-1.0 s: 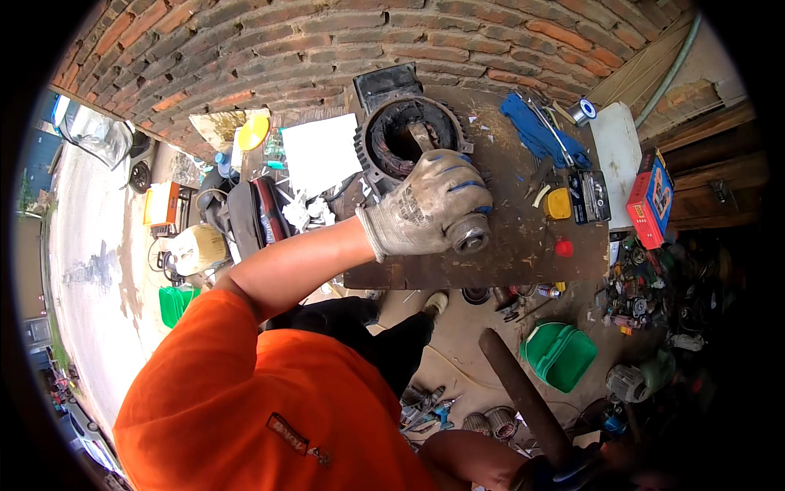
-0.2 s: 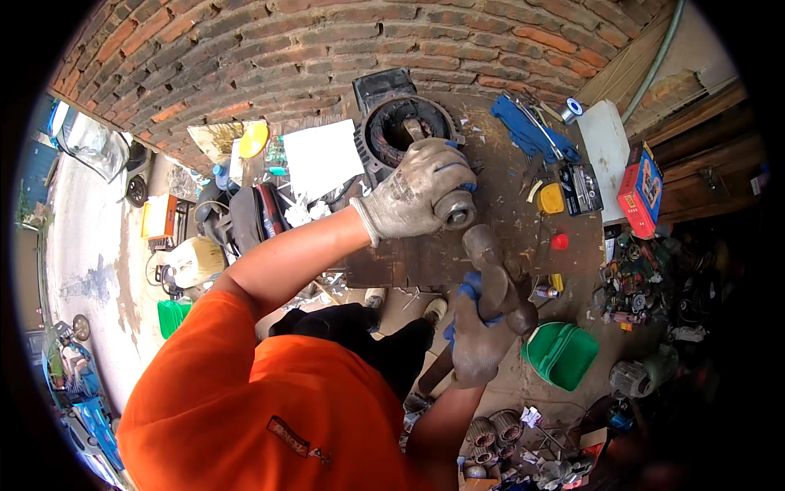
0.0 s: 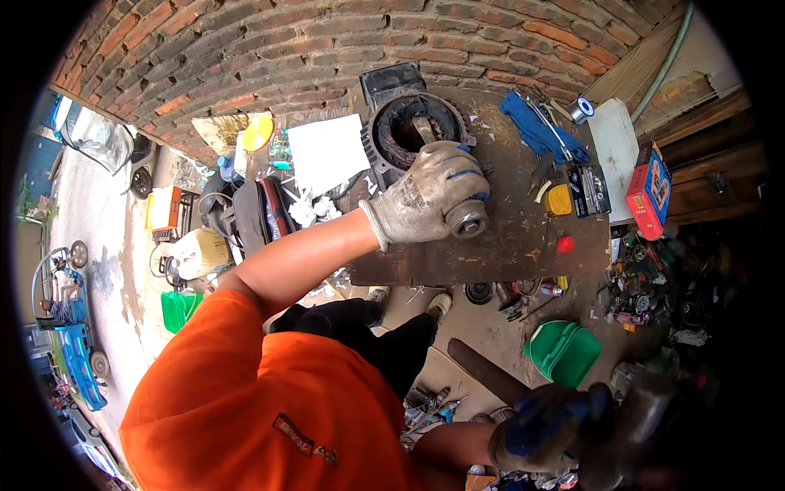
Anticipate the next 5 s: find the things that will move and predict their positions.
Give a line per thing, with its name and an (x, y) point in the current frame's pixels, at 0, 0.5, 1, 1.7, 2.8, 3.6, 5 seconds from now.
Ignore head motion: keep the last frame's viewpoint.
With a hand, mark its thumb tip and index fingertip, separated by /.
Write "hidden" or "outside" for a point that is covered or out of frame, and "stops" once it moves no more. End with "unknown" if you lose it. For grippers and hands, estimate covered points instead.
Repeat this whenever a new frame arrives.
steel chisel with round striking end: (449, 182) (446, 174) (454, 216) (465, 177) (456, 175) (458, 165) (381, 226)
ball-peen hammer with dark handle: (570, 420) (504, 320) (529, 350) (551, 329) (609, 375) (522, 284) (488, 173)
left hand: (465, 214)/(481, 186) (460, 209)/(477, 186) (476, 266)/(493, 240) (487, 204)/(504, 177) (484, 201)/(497, 172) (481, 195)/(490, 166) (377, 251)/(379, 206)
right hand: (563, 382)/(561, 370) (473, 308)/(486, 291) (499, 333)/(508, 325) (520, 317)/(536, 302) (646, 353)/(645, 351) (510, 287)/(519, 269) (471, 172)/(474, 153)

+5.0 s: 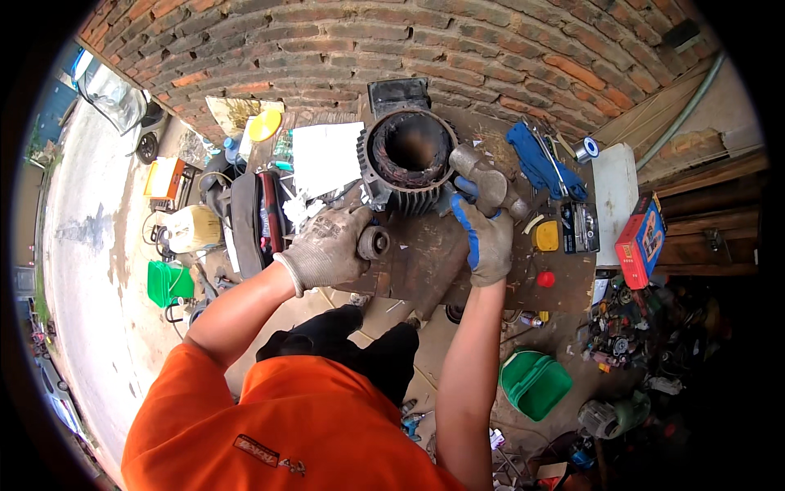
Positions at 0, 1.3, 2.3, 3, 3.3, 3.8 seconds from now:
steel chisel with round striking end: (368, 238) (448, 222) (449, 217) (446, 214) (446, 206) (452, 215)
ball-peen hammer with dark handle: (481, 203) (480, 390) (485, 391) (524, 434) (472, 333) (493, 380)
left hand: (360, 261)/(369, 218) (464, 265)/(483, 243) (462, 255)/(488, 231) (461, 255)/(486, 228) (458, 246)/(483, 222) (460, 241)/(486, 221)
right hand: (463, 199)/(470, 181) (459, 364)/(471, 360) (466, 357)/(483, 359) (516, 397)/(547, 393) (460, 323)/(473, 317) (479, 361)/(496, 358)

